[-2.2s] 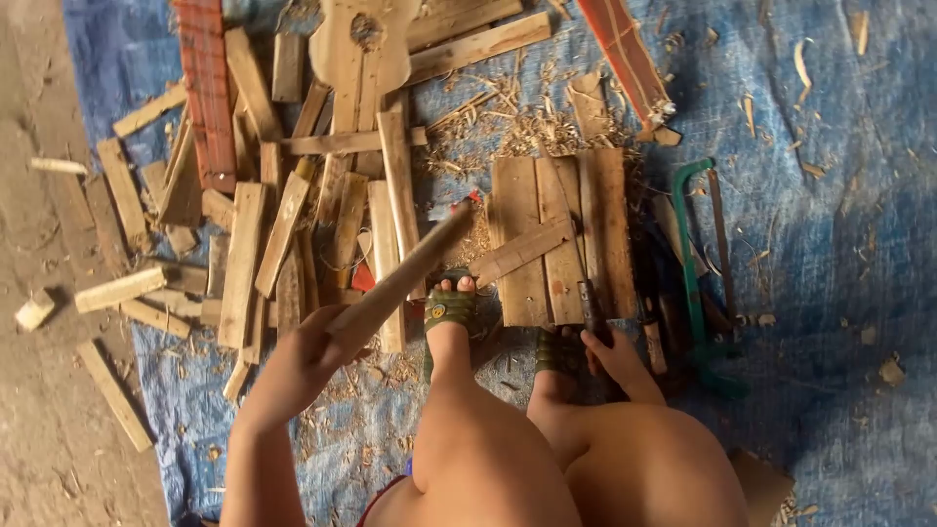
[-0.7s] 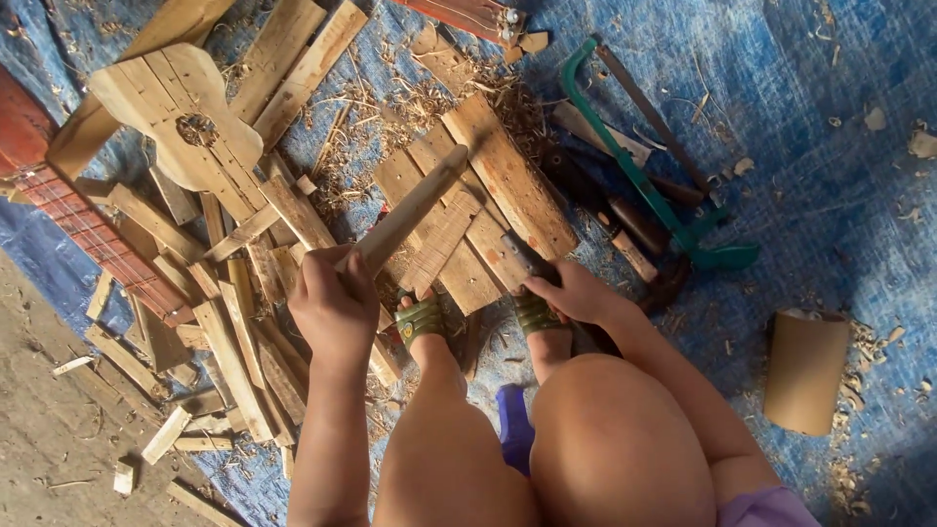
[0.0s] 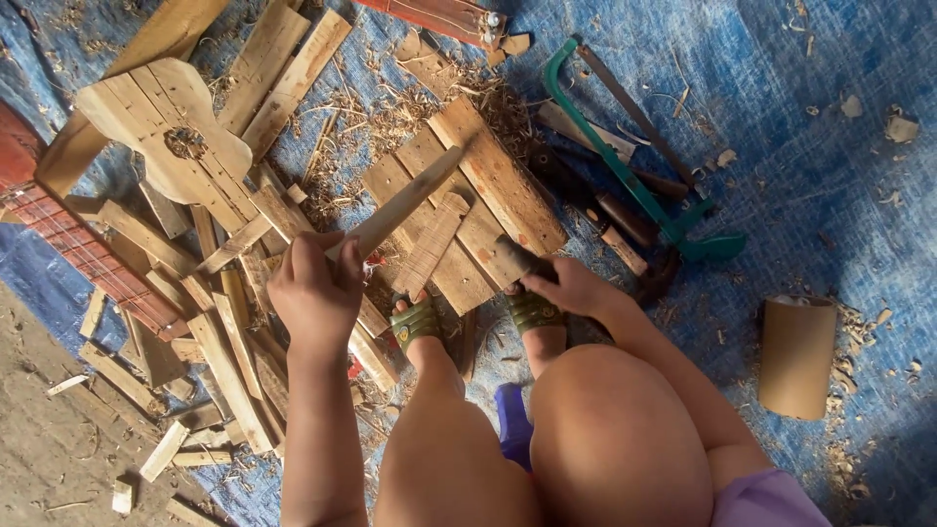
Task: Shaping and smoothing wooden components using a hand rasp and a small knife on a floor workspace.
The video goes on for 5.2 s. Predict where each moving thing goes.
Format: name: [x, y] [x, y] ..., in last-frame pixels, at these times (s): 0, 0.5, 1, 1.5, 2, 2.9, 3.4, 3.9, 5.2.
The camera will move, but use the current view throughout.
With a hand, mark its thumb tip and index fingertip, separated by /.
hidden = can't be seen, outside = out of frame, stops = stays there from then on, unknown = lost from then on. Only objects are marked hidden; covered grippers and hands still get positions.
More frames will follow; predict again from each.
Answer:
hooked machete with dark handle: [502, 244] [514, 225] [520, 223] [492, 242] [488, 257] [482, 255] [495, 246] [504, 239] [491, 261]
left hand: [351, 237]/[337, 239] [340, 231]/[332, 236] [330, 221]/[326, 228] [362, 237]/[336, 211] [374, 231]/[340, 201] [333, 202]/[333, 229] [335, 203]/[333, 231] [359, 210]/[350, 239] [329, 229]/[306, 228]
right hand: [526, 275]/[535, 279] [530, 266]/[539, 264] [534, 267]/[546, 268] [516, 284]/[524, 278] [515, 301]/[520, 286] [510, 298]/[517, 290] [516, 283]/[528, 276] [522, 279]/[525, 278] [515, 302]/[522, 288]

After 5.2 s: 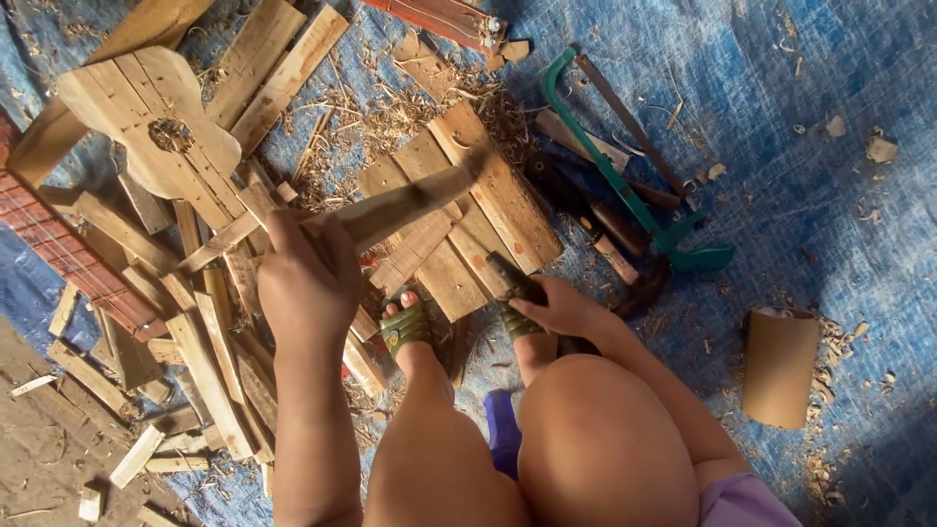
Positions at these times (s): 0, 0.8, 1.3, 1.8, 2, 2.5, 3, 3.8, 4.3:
long wooden slat: [391, 211] [405, 229] [406, 237] [397, 238] [392, 229] [389, 234] [379, 234] [371, 233] [366, 236]
hooked machete with dark handle: [490, 259] [485, 269] [494, 259] [492, 250] [475, 263] [485, 258] [488, 261] [464, 274] [465, 266]
left hand: [336, 221]/[312, 219] [376, 262]/[341, 247] [389, 266]/[354, 257] [385, 267]/[355, 261] [378, 262]/[345, 251] [373, 272]/[342, 260] [371, 272]/[340, 259] [358, 265]/[329, 248] [349, 265]/[326, 250]
right hand: [515, 300]/[520, 287] [512, 306]/[517, 297] [511, 298]/[524, 286] [511, 294]/[525, 292] [500, 305]/[517, 294] [509, 299]/[517, 295] [515, 311]/[528, 302] [489, 320]/[506, 306] [489, 313]/[505, 300]

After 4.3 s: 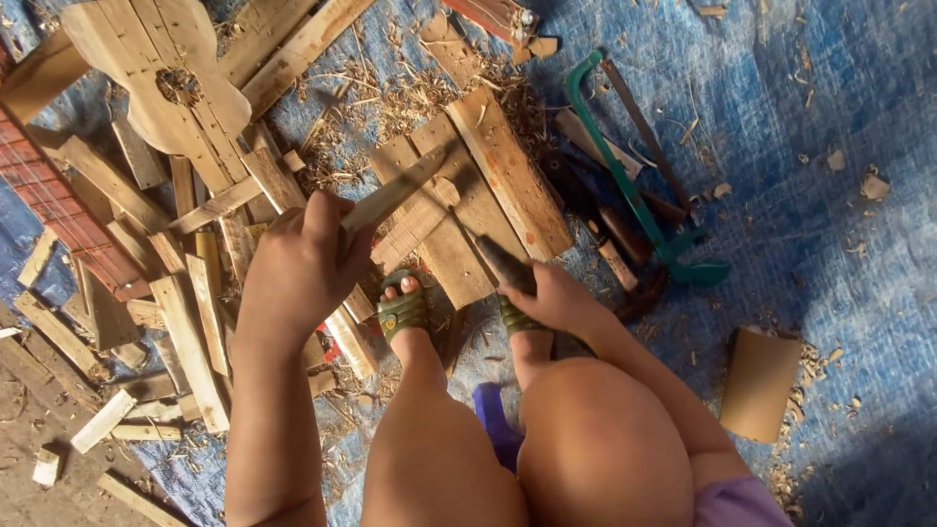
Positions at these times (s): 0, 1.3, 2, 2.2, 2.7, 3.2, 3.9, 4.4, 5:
long wooden slat: [387, 199] [391, 200] [384, 198] [387, 198] [391, 189] [384, 180] stops
hooked machete with dark handle: [480, 242] [470, 249] [470, 238] [471, 240] [480, 225] [464, 217] stops
left hand: [367, 229]/[346, 211] [368, 229]/[341, 204] [372, 210]/[341, 199] [367, 207]/[343, 199] [378, 209]/[351, 196] [371, 182]/[341, 180] [360, 195]/[333, 184] [353, 173]/[326, 171] [367, 193]/[337, 183]
right hand: [502, 290]/[519, 278] [498, 304]/[507, 296] [490, 291]/[513, 280] [493, 293]/[508, 285] [501, 277]/[513, 270] [493, 273]/[515, 258] [507, 278]/[527, 254] [497, 275]/[516, 258] [500, 274]/[516, 257]

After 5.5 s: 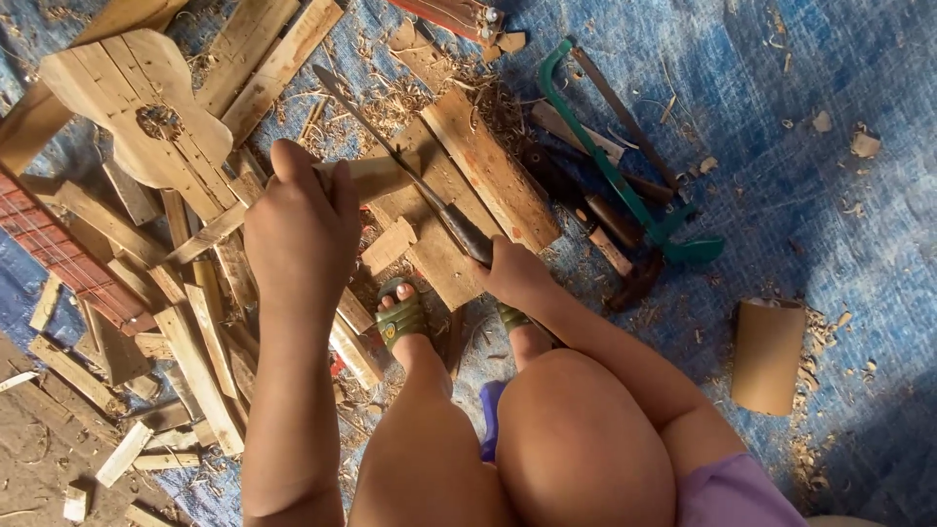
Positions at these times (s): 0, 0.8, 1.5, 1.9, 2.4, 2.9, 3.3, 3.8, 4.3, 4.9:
long wooden slat: [351, 180] [367, 177] [367, 173] [365, 174] [370, 182] [370, 179] [369, 180] [382, 178] [372, 183] [371, 182]
hooked machete with dark handle: [445, 211] [466, 211] [463, 209] [466, 210] [492, 210] [472, 206] [468, 208] [468, 200] [476, 214] [474, 210]
left hand: [344, 170]/[309, 173] [360, 186]/[323, 173] [362, 177]/[308, 159] [351, 176]/[303, 169] [344, 194]/[305, 183] [350, 187]/[304, 181] [362, 184]/[317, 180] [382, 171]/[339, 175] [364, 191]/[318, 191] [358, 179]/[311, 185]
right hand: [475, 263]/[495, 250] [501, 260]/[517, 251] [499, 263]/[503, 261] [491, 264]/[502, 269] [523, 253]/[531, 260] [499, 257]/[509, 259] [495, 260]/[512, 255] [490, 248]/[514, 247] [499, 254]/[511, 263] [500, 255]/[524, 253]

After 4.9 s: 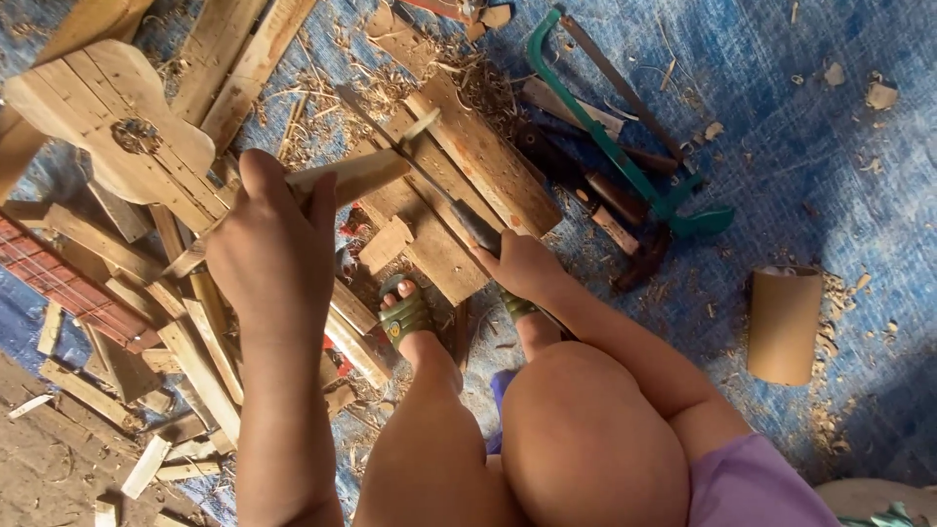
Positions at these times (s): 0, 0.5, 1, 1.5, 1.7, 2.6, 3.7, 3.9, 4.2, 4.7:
long wooden slat: [341, 180] [348, 182] [347, 175] [343, 178] [333, 174] [329, 194] [275, 230] [266, 243] [288, 245] [345, 249]
hooked machete with dark handle: [455, 206] [448, 209] [460, 204] [454, 209] [439, 214] [454, 219] [474, 236] [466, 233] [481, 239] [504, 240]
left hand: [328, 178]/[277, 185] [339, 184]/[289, 190] [328, 182]/[278, 184] [335, 179]/[285, 172] [337, 173]/[283, 171] [332, 189]/[285, 191] [209, 262]/[181, 257] [195, 292]/[164, 293] [237, 293]/[207, 295] [303, 309]/[292, 307]
right hand: [482, 251]/[507, 249] [477, 253]/[484, 264] [480, 242]/[505, 248] [466, 259]/[497, 259] [466, 251]/[492, 250] [469, 258]/[499, 233] [492, 261]/[512, 288] [489, 262]/[506, 286] [496, 268]/[508, 289] [515, 275]/[530, 287]

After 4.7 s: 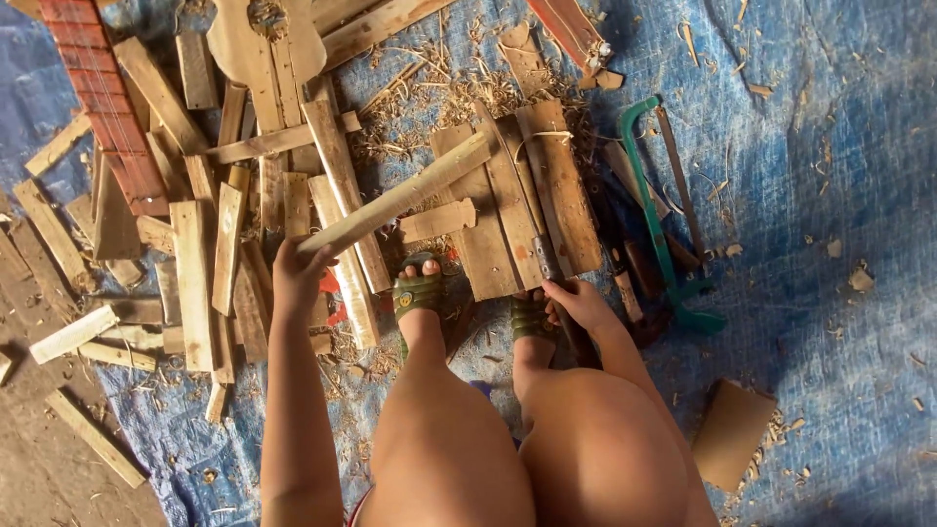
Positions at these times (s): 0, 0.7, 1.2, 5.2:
long wooden slat: [392, 202] [394, 209] [326, 217] [274, 255]
hooked machete with dark handle: [540, 246] [543, 237] [555, 231] hidden
short wide wooden plank: [192, 285] [192, 285] [192, 285] [194, 337]
left hand: [332, 245]/[315, 241] [341, 271]/[352, 274] [302, 303]/[312, 299] [239, 368]/[224, 373]
right hand: [543, 281]/[546, 297] [552, 270]/[552, 288] [547, 272]/[578, 271] unknown

